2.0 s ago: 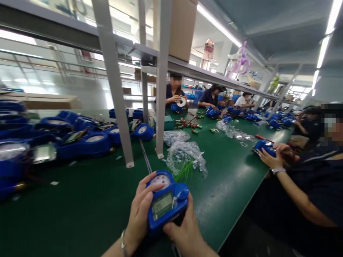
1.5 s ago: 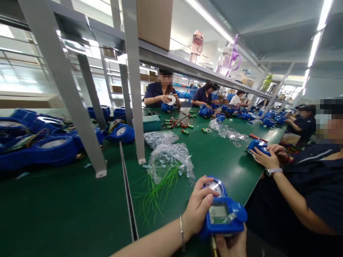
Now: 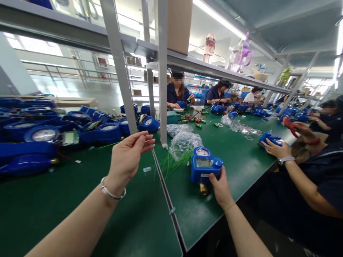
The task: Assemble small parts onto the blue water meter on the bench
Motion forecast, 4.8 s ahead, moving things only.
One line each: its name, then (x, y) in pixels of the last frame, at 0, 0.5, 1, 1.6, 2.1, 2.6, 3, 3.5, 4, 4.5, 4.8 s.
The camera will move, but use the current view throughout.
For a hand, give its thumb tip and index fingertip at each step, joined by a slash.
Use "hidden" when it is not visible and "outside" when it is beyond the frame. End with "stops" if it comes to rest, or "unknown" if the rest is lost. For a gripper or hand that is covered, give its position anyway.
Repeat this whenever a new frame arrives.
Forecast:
green sealing wire: (106, 146) (79, 162) (138, 185) (227, 220) (231, 181) (222, 172) (221, 172) (215, 174) (214, 182) (219, 190) (223, 196)
small light blue plastic seal: (173, 211) (173, 211) (205, 211) (237, 210) hidden hidden hidden hidden hidden (236, 192) (234, 194)
left hand: (146, 137)/(148, 134) (116, 158)/(116, 155) (116, 160)/(101, 151) (219, 222)/(216, 235) (216, 186)/(219, 190) (213, 184)/(214, 179) (215, 184)/(213, 178) (216, 185)/(217, 185) (210, 194)/(209, 198) (209, 202)/(211, 207) (218, 192)/(215, 197)
right hand: (211, 172)/(216, 162) (186, 237)/(182, 221) (218, 226)/(214, 219) (236, 229)/(238, 213) (241, 184)/(242, 182) (232, 173)/(232, 170) (228, 173)/(227, 171) (219, 171)/(217, 173) (222, 182)/(220, 174) (230, 190)/(229, 180) (237, 187)/(231, 184)

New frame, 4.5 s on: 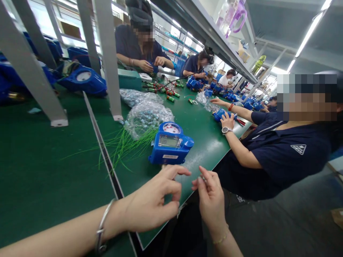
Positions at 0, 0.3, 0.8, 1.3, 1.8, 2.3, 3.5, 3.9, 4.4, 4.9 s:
green sealing wire: (187, 181) (191, 189) (186, 186) (187, 186) (186, 186) (186, 186) hidden hidden hidden hidden
small light blue plastic seal: (204, 178) (202, 180) (193, 186) (193, 186) (192, 187) (192, 187) (190, 189) (189, 189) stops
left hand: (174, 203)/(175, 210) (187, 187)/(182, 192) (184, 188)/(181, 194) (184, 186)/(182, 192) (183, 185)/(181, 193) (183, 186)/(181, 193) (183, 188)/(183, 195) (186, 187)/(187, 184) (185, 184)/(189, 188) (185, 182)/(187, 191)
right hand: (201, 180)/(199, 169) (208, 176)/(202, 173) (196, 185)/(192, 178) (195, 186)/(191, 178) (195, 186)/(191, 179) (194, 187)/(191, 179) (190, 190)/(191, 179) (188, 191)/(198, 173) (188, 195)/(186, 186) (187, 190)/(183, 190)

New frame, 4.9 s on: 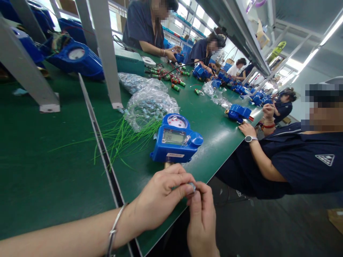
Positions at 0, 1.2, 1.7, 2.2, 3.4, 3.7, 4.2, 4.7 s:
blue water meter: (176, 141) (171, 142) (172, 147) (168, 148) stops
small light blue plastic seal: (192, 187) (188, 193) (182, 200) (174, 208) (166, 200) (165, 203) (174, 211) (174, 217)
left hand: (193, 186)/(194, 196) (189, 195)/(191, 200) (188, 207)/(185, 215) (181, 202)/(171, 208) (170, 190)/(166, 198) (170, 192)/(165, 200) (172, 210)/(167, 216) (177, 210)/(166, 217)
right hand: (194, 195)/(189, 193) (180, 157)/(191, 132) (184, 180)/(200, 152) (176, 213)/(175, 199) (184, 191)/(190, 170) (168, 216)/(167, 200) (176, 216)/(173, 205) (177, 215)/(174, 206)

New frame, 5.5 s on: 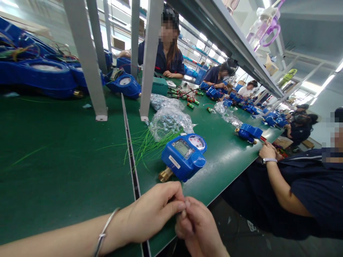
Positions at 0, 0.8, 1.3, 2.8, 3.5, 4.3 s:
blue water meter: (184, 156) (184, 156) (184, 156) (184, 156) (184, 156) (198, 159)
small light blue plastic seal: hidden hidden (181, 204) (183, 193) (193, 188) (204, 183)
left hand: (186, 202)/(181, 209) (184, 196)/(182, 200) (185, 191)/(176, 212) (184, 182)/(183, 200) (185, 182)/(177, 198) (176, 231)/(174, 227)
right hand: (186, 204)/(182, 220) (184, 199)/(185, 214) (181, 211)/(179, 202) (183, 190)/(183, 202) (185, 192)/(180, 198) (206, 168)/(218, 155)

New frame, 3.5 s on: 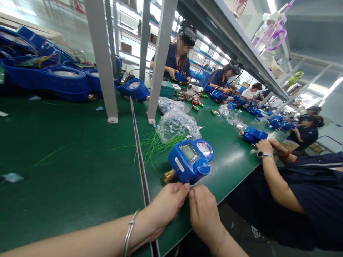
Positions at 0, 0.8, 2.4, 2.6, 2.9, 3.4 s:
blue water meter: (190, 161) (204, 160) (223, 167) (232, 172) (233, 170) (218, 162)
small light blue plastic seal: (201, 189) (211, 184) (231, 189) (231, 193) (233, 194) hidden
green sealing wire: hidden hidden (276, 238) (280, 236) (253, 202) (215, 171)
left hand: (194, 183)/(186, 199) (184, 230)/(183, 226) (223, 160)/(224, 154) (241, 165)/(238, 157) (222, 152)/(224, 151) (207, 166)/(209, 171)
right hand: (193, 193)/(187, 199) (213, 170)/(225, 157) (290, 248)/(286, 246) (299, 254)/(291, 248) (265, 214)/(262, 209) (225, 171)/(224, 171)

